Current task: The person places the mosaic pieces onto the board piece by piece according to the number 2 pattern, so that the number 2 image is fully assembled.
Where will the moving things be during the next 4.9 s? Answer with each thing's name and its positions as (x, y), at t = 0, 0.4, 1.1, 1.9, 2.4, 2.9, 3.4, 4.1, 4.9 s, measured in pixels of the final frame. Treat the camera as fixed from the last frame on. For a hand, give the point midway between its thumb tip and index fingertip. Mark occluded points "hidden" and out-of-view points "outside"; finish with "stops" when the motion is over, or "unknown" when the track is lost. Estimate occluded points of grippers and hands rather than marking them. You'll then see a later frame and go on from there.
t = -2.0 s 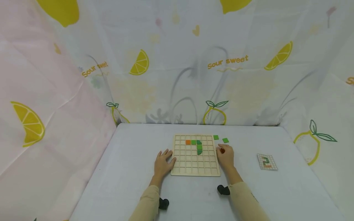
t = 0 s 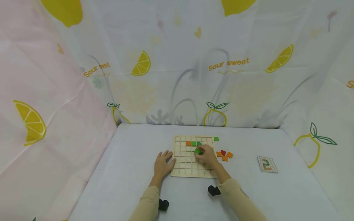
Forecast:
right hand: (194, 152) (190, 155) (191, 155) (193, 152) (219, 152) (222, 152) stops

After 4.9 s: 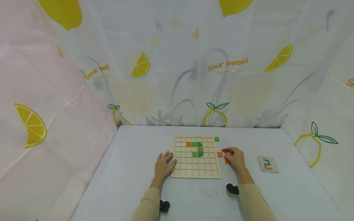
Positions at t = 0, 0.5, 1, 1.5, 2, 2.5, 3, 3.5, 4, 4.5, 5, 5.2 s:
red quarter-circle tile: (225, 150) (224, 149) (204, 151) (190, 154) stops
right hand: (224, 153) (223, 151) (203, 151) (189, 155) (187, 157) (185, 156) stops

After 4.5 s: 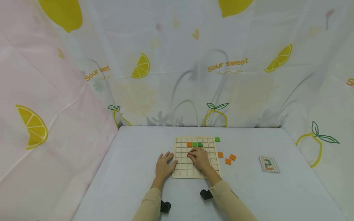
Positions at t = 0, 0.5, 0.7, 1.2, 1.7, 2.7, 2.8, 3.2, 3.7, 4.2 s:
right hand: (185, 155) (185, 155) (184, 155) (187, 153) (194, 154) (186, 155) (186, 156) (196, 149) (220, 141) (216, 141)

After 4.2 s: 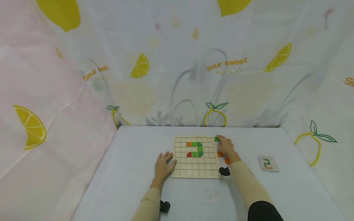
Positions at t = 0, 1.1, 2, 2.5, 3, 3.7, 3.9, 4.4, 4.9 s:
green square tile: (216, 139) (219, 145) (191, 157) (188, 158) stops
right hand: (215, 140) (217, 145) (189, 157) (185, 158) (185, 159) (185, 161) (187, 159) (222, 153) (228, 156)

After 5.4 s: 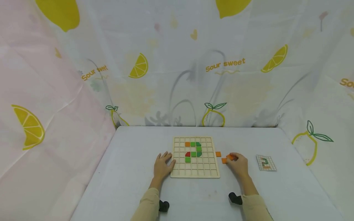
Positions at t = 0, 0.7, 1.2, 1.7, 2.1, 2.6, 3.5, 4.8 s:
orange square tile: (230, 157) (209, 156) (189, 158) (187, 160) (187, 161) (187, 162) (186, 165) (187, 166)
right hand: (226, 158) (204, 156) (185, 159) (181, 161) (182, 162) (183, 164) stops

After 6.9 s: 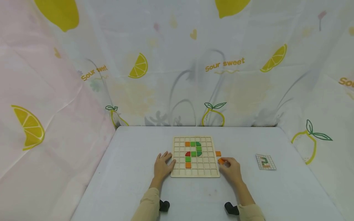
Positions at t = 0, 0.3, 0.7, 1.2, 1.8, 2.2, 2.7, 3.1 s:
orange square tile: (221, 161) (206, 161) (196, 163) (193, 165) stops
right hand: (219, 163) (203, 162) (194, 164) (189, 165) (187, 167) (187, 166) (193, 164) (216, 154)

